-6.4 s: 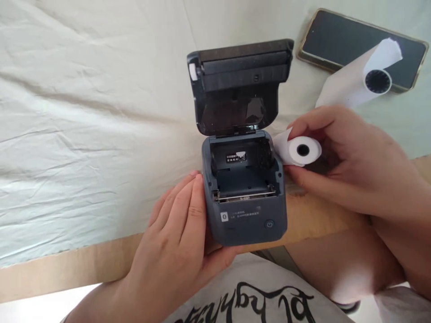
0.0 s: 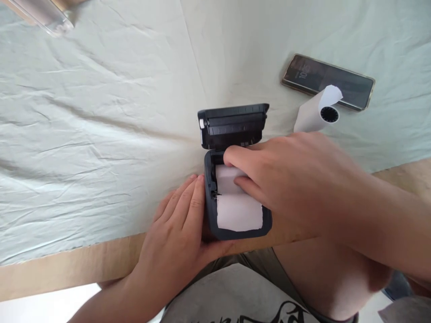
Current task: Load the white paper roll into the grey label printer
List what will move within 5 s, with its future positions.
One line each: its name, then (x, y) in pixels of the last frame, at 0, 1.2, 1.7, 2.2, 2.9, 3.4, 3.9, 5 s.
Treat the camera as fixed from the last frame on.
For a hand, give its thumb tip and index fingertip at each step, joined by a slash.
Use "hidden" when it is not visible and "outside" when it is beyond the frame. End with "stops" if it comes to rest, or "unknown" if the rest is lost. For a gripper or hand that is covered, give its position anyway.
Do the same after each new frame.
white paper roll with narrow core: (234, 184) (297, 152) (302, 153) stops
white paper roll with wide core: (318, 111) (318, 111) (318, 119) (328, 126) (331, 125) (320, 147) (294, 194) (231, 173)
right hand: (251, 175)/(259, 178) (283, 162)/(291, 142) (299, 133)/(305, 110) (302, 141)/(332, 97) (295, 142)/(328, 101) unknown

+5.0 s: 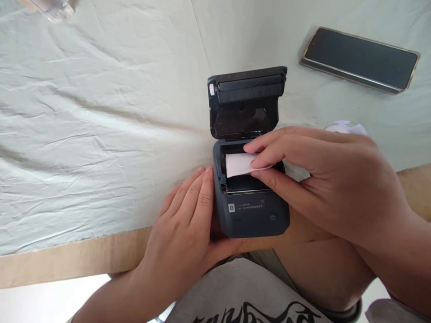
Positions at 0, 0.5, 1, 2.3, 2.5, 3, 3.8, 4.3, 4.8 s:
white paper roll with wide core: (244, 164) (250, 181) (253, 186) (257, 210) stops
left hand: (250, 231)/(217, 164) (238, 231)/(246, 201) (222, 219)/(247, 214) (228, 219)/(236, 188) (231, 219)/(225, 174) (251, 234)/(220, 166) (248, 221)/(227, 163) (250, 232)/(217, 163) (212, 242)/(200, 207)
right hand: (265, 157)/(264, 176) (268, 193)/(272, 172) unknown

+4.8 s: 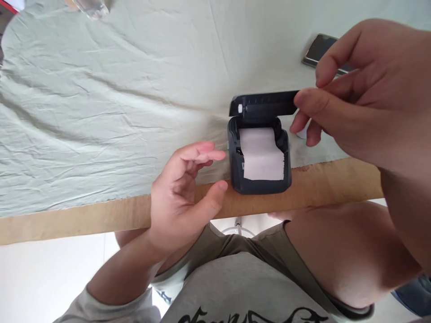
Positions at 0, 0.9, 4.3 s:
right hand: (293, 105)/(319, 97) (279, 135)/(279, 134) (289, 135)/(287, 114)

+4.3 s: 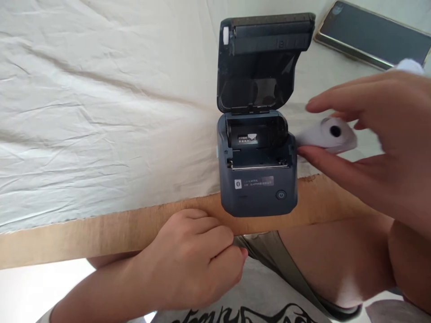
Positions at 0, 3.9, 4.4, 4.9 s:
white paper roll with narrow core: (326, 135) hidden (259, 166) (262, 189)
left hand: (235, 239)/(211, 276) (236, 241)/(226, 191) (246, 232)/(251, 187) (245, 231)/(250, 189)

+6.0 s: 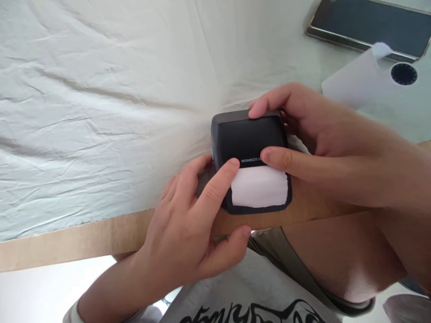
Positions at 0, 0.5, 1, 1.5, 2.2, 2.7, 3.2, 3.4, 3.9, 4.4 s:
left hand: (240, 223)/(234, 163) (239, 207)/(239, 150) (246, 205)/(222, 136) (257, 213)/(220, 133) (256, 219)/(225, 132) (254, 210)/(230, 137) (245, 206)/(219, 142) (257, 216)/(220, 134) (251, 204)/(222, 141) (253, 209)/(224, 144)
right hand: (260, 151)/(246, 128) (273, 131)/(245, 110) (280, 138)/(267, 141) (281, 146)/(257, 122) (279, 171)/(266, 96) (271, 172)/(256, 103) (276, 152)/(261, 109) (281, 157)/(260, 111) (269, 175)/(257, 93) (267, 155)/(263, 108)

